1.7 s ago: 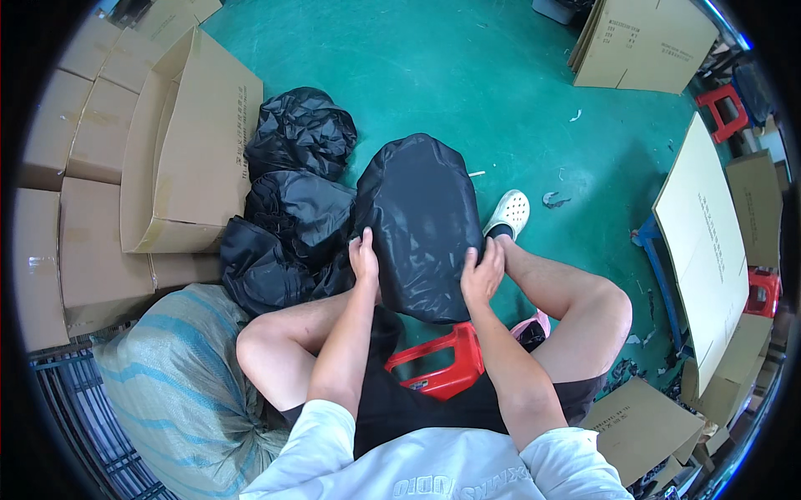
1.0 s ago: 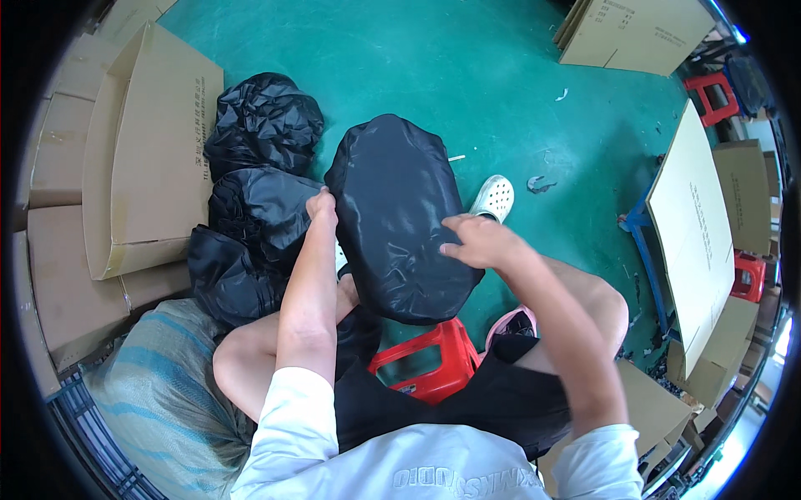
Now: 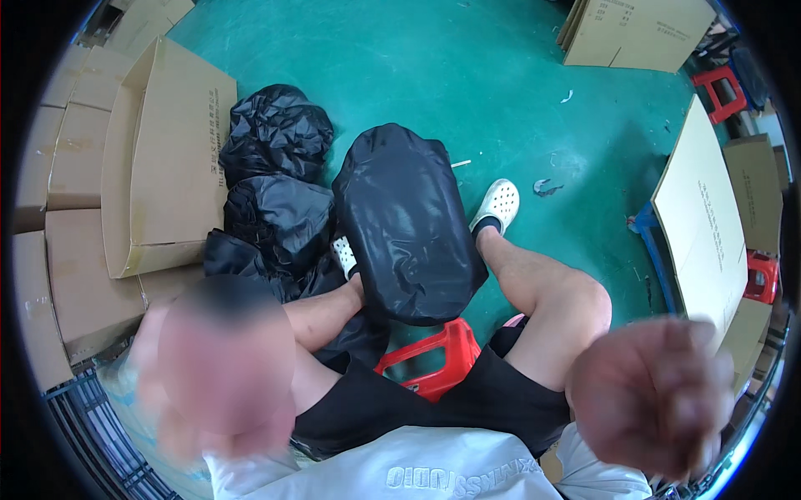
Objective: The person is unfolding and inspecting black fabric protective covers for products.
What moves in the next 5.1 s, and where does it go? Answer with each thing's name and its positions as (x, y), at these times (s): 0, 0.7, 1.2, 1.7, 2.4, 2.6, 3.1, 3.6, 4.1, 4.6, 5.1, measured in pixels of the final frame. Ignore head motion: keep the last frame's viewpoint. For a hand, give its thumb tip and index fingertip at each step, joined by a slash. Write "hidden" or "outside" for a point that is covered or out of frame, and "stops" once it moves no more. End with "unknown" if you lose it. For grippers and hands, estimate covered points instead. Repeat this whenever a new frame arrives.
black fabric cover: hidden hidden hidden (232, 264) (223, 268) (238, 256) (172, 261) (265, 201) (418, 191) (420, 199) (370, 172)
left hand: (255, 437)/(234, 416) (200, 489)/outside (225, 203)/(223, 205) (255, 275)/(246, 276) (211, 282)/(214, 282) (200, 266)/(204, 255) (97, 255)/(114, 266) (403, 236)/(394, 230) (411, 166)/(405, 181) (349, 117)/(356, 115) (291, 104)/(326, 97)
right hand: (664, 478)/(671, 439) outside (406, 221)/(400, 188) (399, 238)/(393, 206) (402, 240)/(396, 207) (420, 237)/(411, 204) (394, 238)/(389, 209) (372, 152)/(337, 168) (431, 106)/(418, 102) (465, 93)/(392, 105) (405, 138)/(414, 97)

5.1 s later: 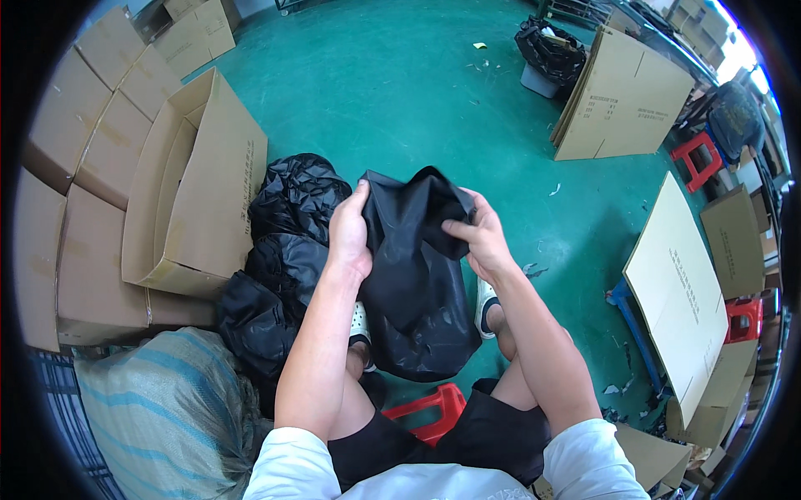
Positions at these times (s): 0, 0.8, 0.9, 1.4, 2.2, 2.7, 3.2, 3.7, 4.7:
black fabric cover: (413, 244) (426, 252) (429, 249) (399, 244) (464, 254) (458, 263) (432, 246) (425, 248) (464, 249)
left hand: (362, 180)/(386, 180) (345, 188)/(356, 204) (354, 195)/(357, 207) (333, 182)/(320, 194) (407, 206)/(394, 200) (434, 238)/(440, 228) (403, 205)/(398, 207) (425, 237)/(415, 224) (486, 314)/(481, 311)
right hand: (443, 222)/(449, 191) (506, 195)/(483, 203) (508, 192)/(484, 202) (467, 259)/(461, 238) (476, 204)/(463, 181) (499, 203)/(479, 197) (497, 193)/(471, 190) (482, 206)/(491, 191) (479, 206)/(484, 186)

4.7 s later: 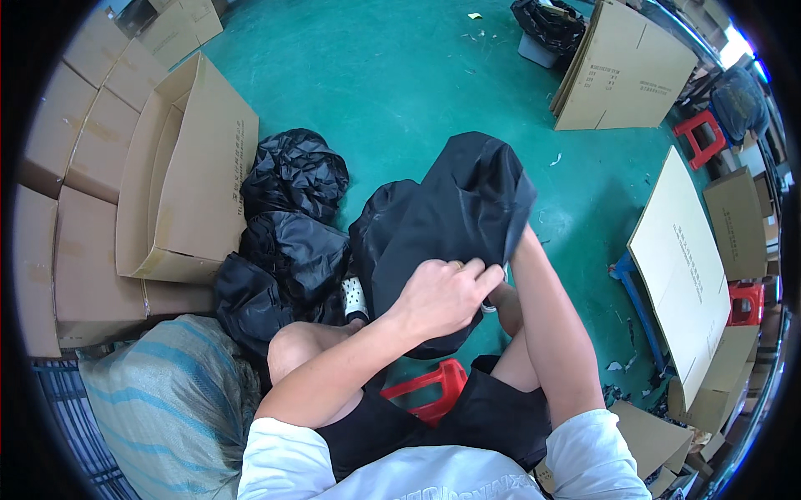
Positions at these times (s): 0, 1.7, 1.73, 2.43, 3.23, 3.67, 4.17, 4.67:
black fabric cover: (457, 219) (430, 258) (421, 252) (358, 218) (400, 213) (410, 197) (410, 196) (395, 199)
left hand: (482, 288)/(477, 285) (430, 208)/(444, 187) (412, 202)/(430, 182) (342, 192)/(376, 180) (295, 179)/(315, 168) (301, 157)/(324, 159) (307, 164)/(328, 160) (306, 165)/(333, 160)
right hand: (471, 174)/(476, 153) (567, 286)/(509, 322) (563, 289)/(505, 324) (449, 211)/(423, 166) (490, 157)/(471, 154) (521, 162)/(493, 150) (524, 153)/(466, 154) (456, 170)/(440, 174)

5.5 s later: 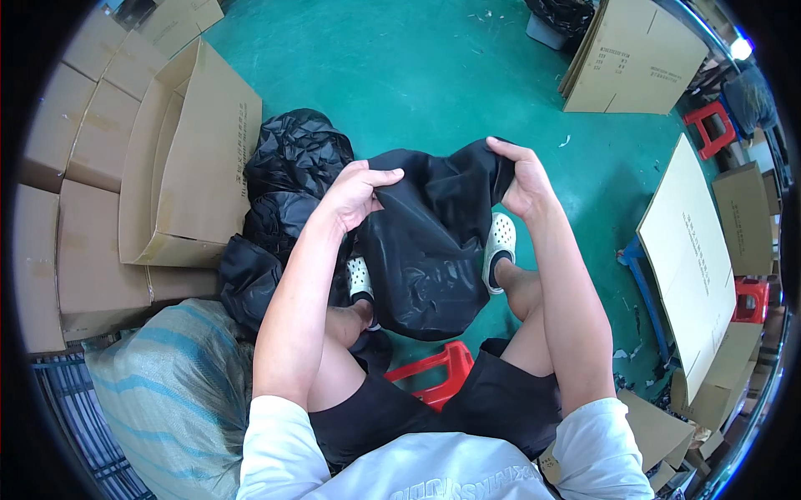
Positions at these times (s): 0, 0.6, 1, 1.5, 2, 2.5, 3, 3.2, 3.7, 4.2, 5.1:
black fabric cover: (436, 200) (415, 184) (410, 232) (415, 252) (420, 252) (425, 249) (422, 257) (410, 255) (431, 251) (427, 251) (417, 244)
left hand: (397, 165)/(401, 163) (353, 179)/(360, 182) (356, 250)/(362, 253) (372, 281)/(367, 284) (376, 296)/(374, 298) (387, 291)/(390, 296) (388, 320)/(401, 320) (376, 320)/(392, 316) (361, 294)/(367, 295) (433, 200)/(417, 165) (352, 267)/(371, 272)
right hand: (486, 151)/(483, 143) (475, 182)/(477, 179) (460, 230)/(461, 234) (475, 259)/(484, 264) (460, 263)/(459, 261) (481, 258)/(480, 260) (481, 296)/(478, 306) (476, 301)/(469, 309) (498, 304)/(493, 308) (458, 220)/(459, 211) (436, 280)/(439, 256)

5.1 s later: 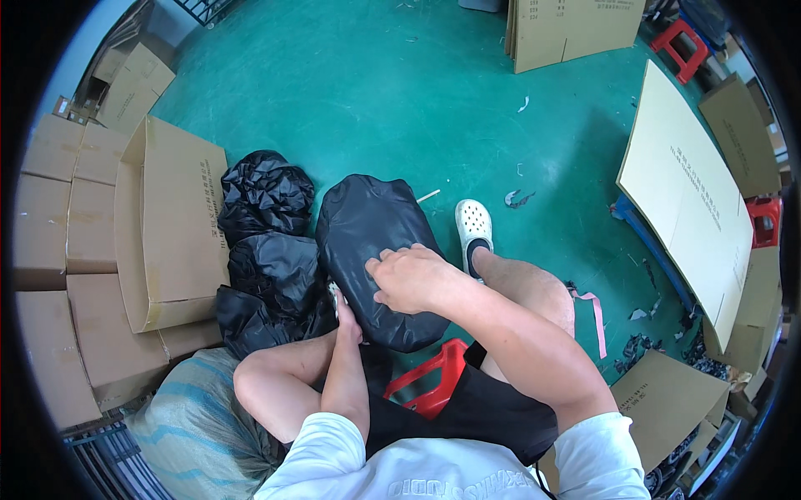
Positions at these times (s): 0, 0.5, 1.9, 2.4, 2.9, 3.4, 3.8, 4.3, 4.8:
black fabric cover: hidden hidden (248, 318) (251, 316) (249, 316) (251, 323) (247, 328) (209, 331) (169, 329)
left hand: (333, 289)/(356, 289) (336, 295)/(359, 295) (265, 323)/(256, 329) (268, 320)/(254, 326) (273, 329)/(261, 329) (257, 327)/(257, 329) (224, 346)/(229, 342) (146, 315)/(152, 309) (88, 261)/(82, 255)
right hand: (382, 296)/(383, 270) (383, 290)/(382, 264) (390, 280)/(383, 252) (377, 289)/(373, 263) (386, 284)/(386, 261) (387, 282)/(383, 258) (387, 280)/(382, 254) (374, 280)/(369, 253) (329, 319)/(306, 264)

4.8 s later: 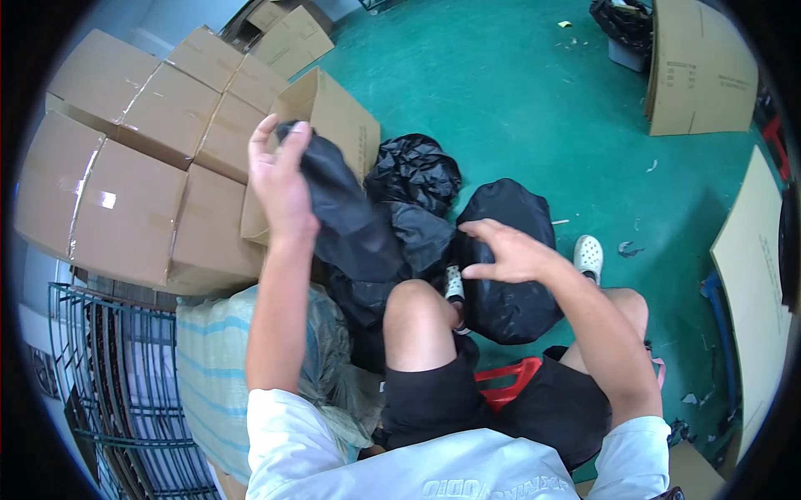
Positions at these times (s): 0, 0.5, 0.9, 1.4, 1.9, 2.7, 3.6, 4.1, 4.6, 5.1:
black fabric cover: (347, 212) (496, 211) (488, 232) (497, 237) (536, 309) (439, 252) (475, 260) (481, 278) (459, 241) (521, 259)
left hand: (299, 125)/(292, 120) (417, 154)/(411, 132) (406, 176)/(436, 170) (435, 184)/(415, 157) (531, 325)/(518, 314) (395, 220)/(424, 193) (448, 260)/(441, 270) (330, 212)/(341, 205) (332, 202)/(351, 189) (452, 270)/(465, 266)
right hand: (470, 273)/(467, 225) (531, 169)/(514, 172) (534, 185)/(516, 186) (520, 198)/(513, 214) (458, 363)/(451, 354) (522, 209)/(510, 172) (504, 246)/(457, 217) (580, 235)/(504, 258) (591, 261)/(530, 220) (571, 226)/(556, 182)

